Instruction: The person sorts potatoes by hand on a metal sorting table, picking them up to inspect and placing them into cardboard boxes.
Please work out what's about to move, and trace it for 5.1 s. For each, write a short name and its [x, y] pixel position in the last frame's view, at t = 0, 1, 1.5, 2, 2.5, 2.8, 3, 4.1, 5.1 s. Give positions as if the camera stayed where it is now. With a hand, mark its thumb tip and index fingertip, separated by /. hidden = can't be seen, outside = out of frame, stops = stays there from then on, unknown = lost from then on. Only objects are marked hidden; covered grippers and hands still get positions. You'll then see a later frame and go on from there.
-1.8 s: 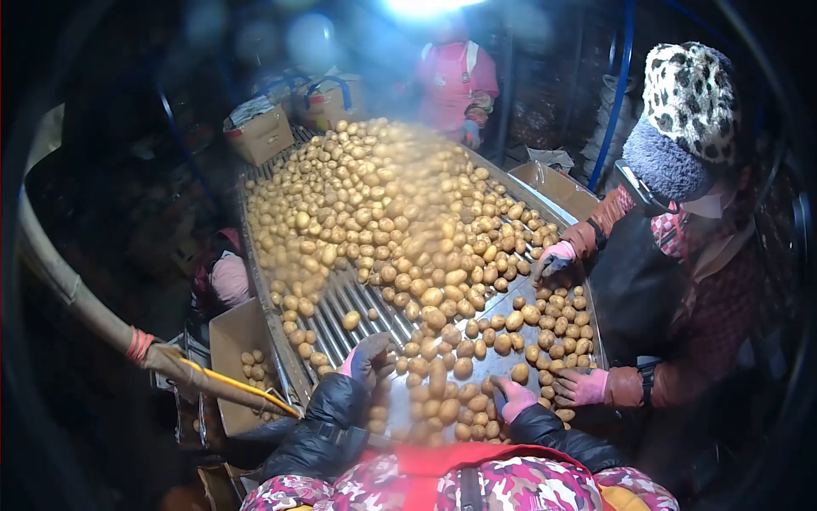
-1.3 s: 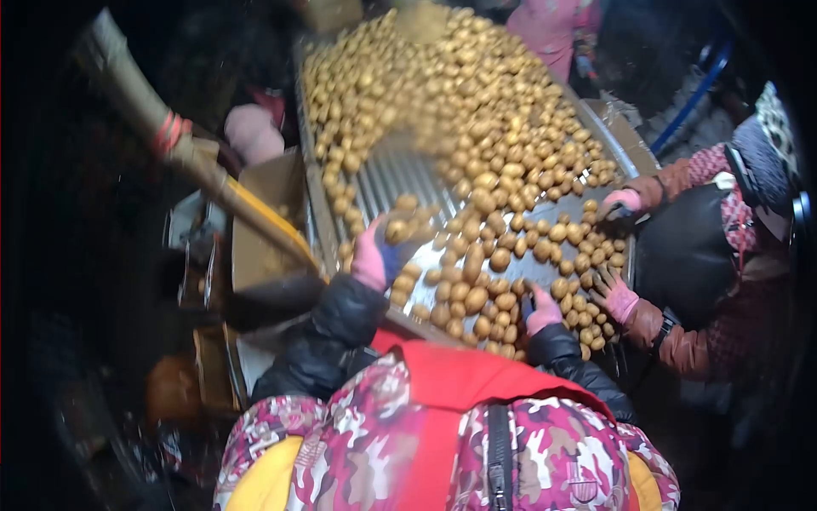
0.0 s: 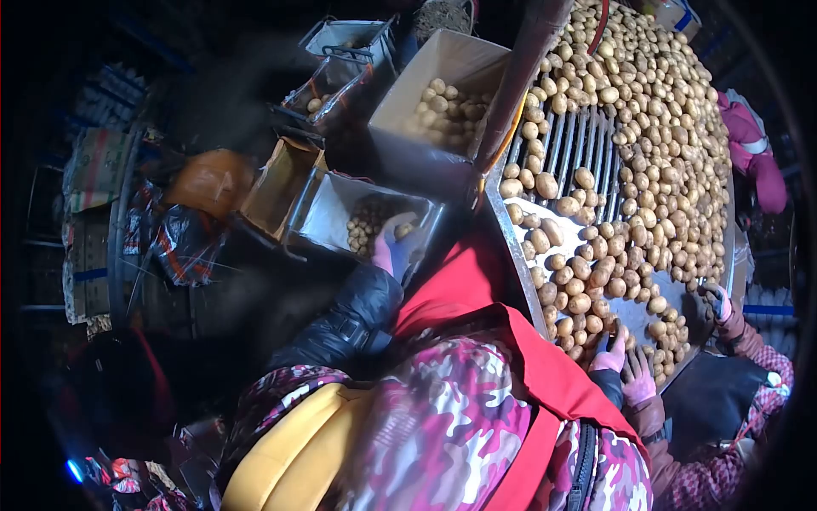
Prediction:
left hand: [420, 231]/[413, 217] [550, 207]/[548, 168] [600, 212]/[606, 202] [642, 214]/[644, 204] [681, 157]/[686, 136] [694, 168]/[682, 151] [678, 188]/[671, 169] [649, 104]/[640, 86] [636, 204]/[645, 167]
right hand: [605, 333]/[618, 319] [603, 369]/[616, 345] [605, 362]/[615, 346] [612, 324]/[614, 320] [602, 342]/[615, 337] stops

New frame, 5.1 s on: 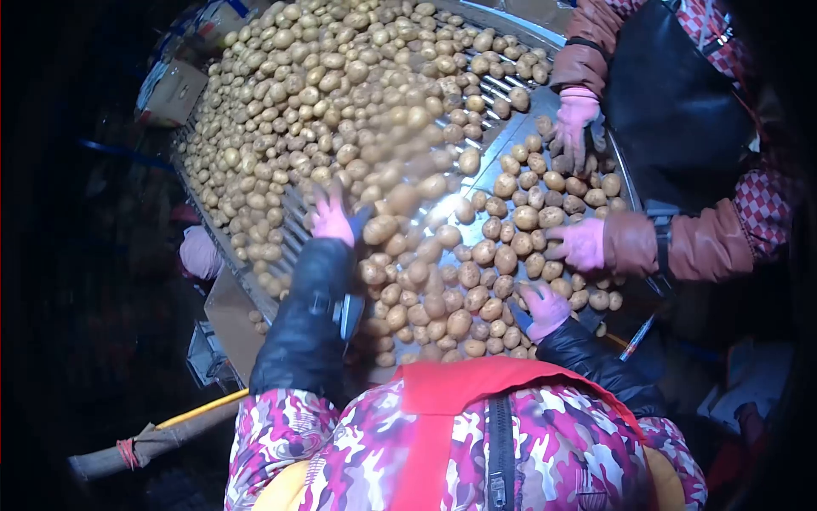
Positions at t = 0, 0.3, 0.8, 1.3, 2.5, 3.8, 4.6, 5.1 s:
pair of round tan potatoes: hidden hidden hidden hidden [364, 243] [343, 385] hidden hidden
left hand: [370, 208]/[332, 178] [414, 146]/[375, 120] [493, 244]/[491, 205] [417, 199]/[403, 181] [353, 207]/[381, 207] [351, 384]/[341, 372] [450, 304]/[444, 265] [309, 214]/[295, 200]
right hand: [514, 309]/[519, 289] [519, 310]/[519, 290] [512, 309]/[516, 289] [512, 306]/[518, 288] [511, 307]/[514, 286] [505, 315]/[502, 297] [500, 317]/[498, 301] [508, 329]/[503, 314]

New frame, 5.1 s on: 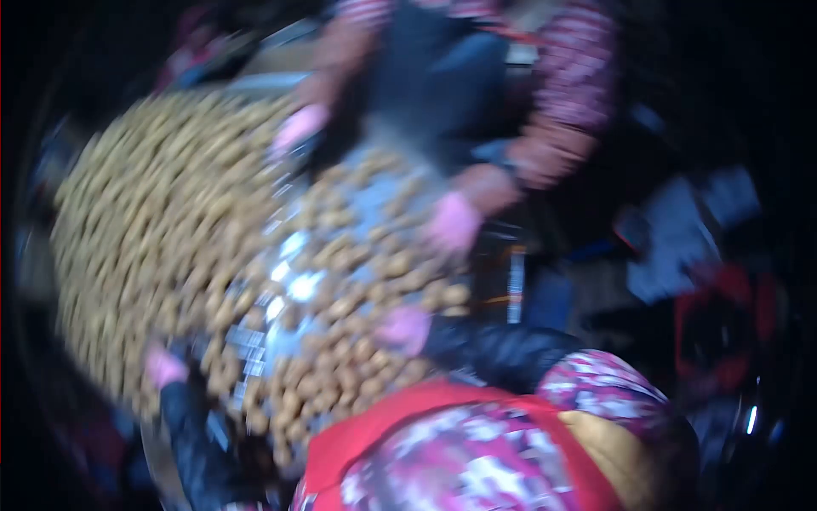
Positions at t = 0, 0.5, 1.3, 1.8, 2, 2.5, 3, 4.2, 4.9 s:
handful of small potatoes: hidden hidden hidden hidden hidden hidden hidden [258, 331] [302, 396]
left hand: [174, 342]/[157, 334] [251, 291]/[226, 265] [195, 281]/[186, 267] [219, 269]/[209, 270] [216, 265]/[214, 269] [218, 244]/[214, 243] [210, 247]/[207, 247] [226, 334]/[242, 307] [271, 405]/[269, 383]
right hand: [391, 345]/[378, 335] [403, 342]/[388, 330] [391, 306]/[381, 294] [398, 305]/[386, 295] [397, 306]/[384, 294] [395, 302]/[383, 291] [394, 303]/[383, 291] [380, 296]/[378, 283] [309, 352]/[293, 344]

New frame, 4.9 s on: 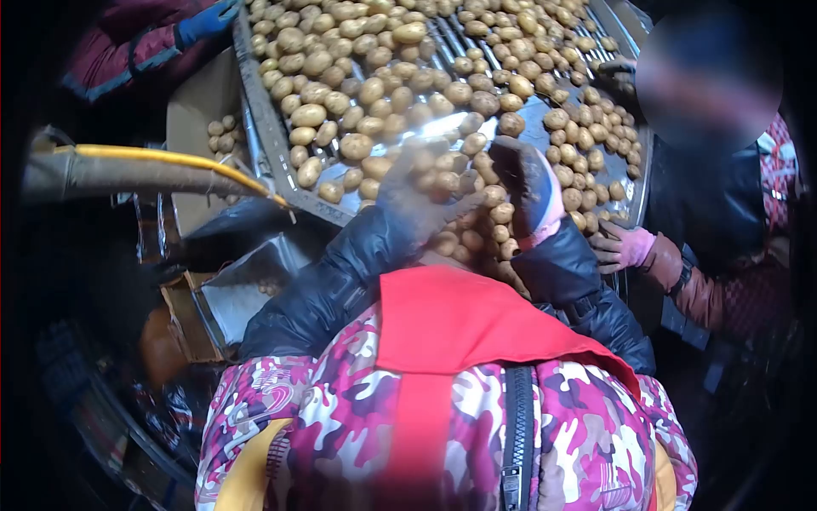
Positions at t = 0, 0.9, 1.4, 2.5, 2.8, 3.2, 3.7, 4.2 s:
handful of oval yellow potatoes: hidden hidden hidden hidden [334, 135] [323, 227] [191, 198] hidden
left hand: [408, 152]/[436, 138] [247, 265]/[242, 252] [374, 148]/[344, 119] [336, 134]/[321, 100] [335, 117]/[352, 114] [341, 201]/[357, 176] [188, 195]/[188, 186] [351, 69]/[334, 51]
right hand: [506, 161]/[498, 144] [474, 222]/[476, 188] [473, 169]/[470, 141] [476, 191]/[478, 161] [472, 178]/[479, 149] [363, 237]/[339, 184] [425, 257]/[406, 216] [522, 201]/[535, 166]

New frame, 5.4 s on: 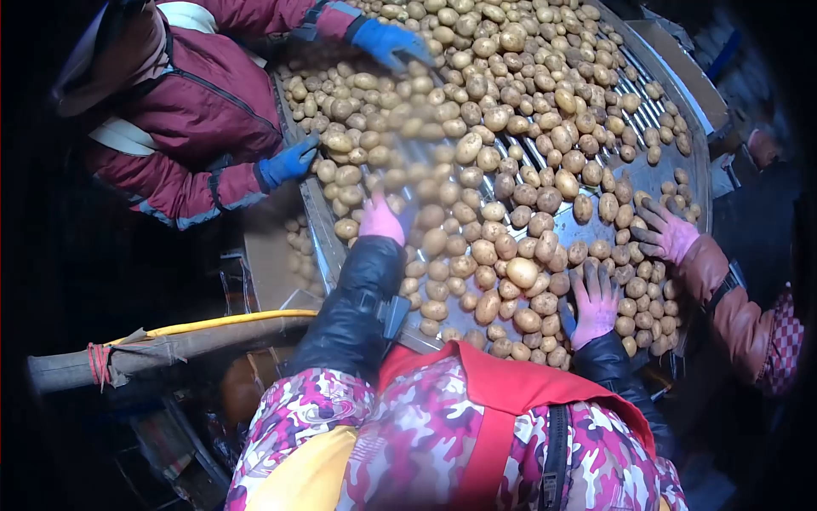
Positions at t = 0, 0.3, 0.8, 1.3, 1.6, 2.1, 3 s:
greenish potato and small brown potato: hidden hidden hidden [395, 266] [374, 379] [299, 377] [292, 356]
left hand: [414, 205]/[379, 185] [344, 180]/[319, 179] [357, 207]/[336, 202] [400, 278]/[398, 249] [371, 373]/[383, 354] [290, 374]/[286, 358] [273, 350]/[278, 341]

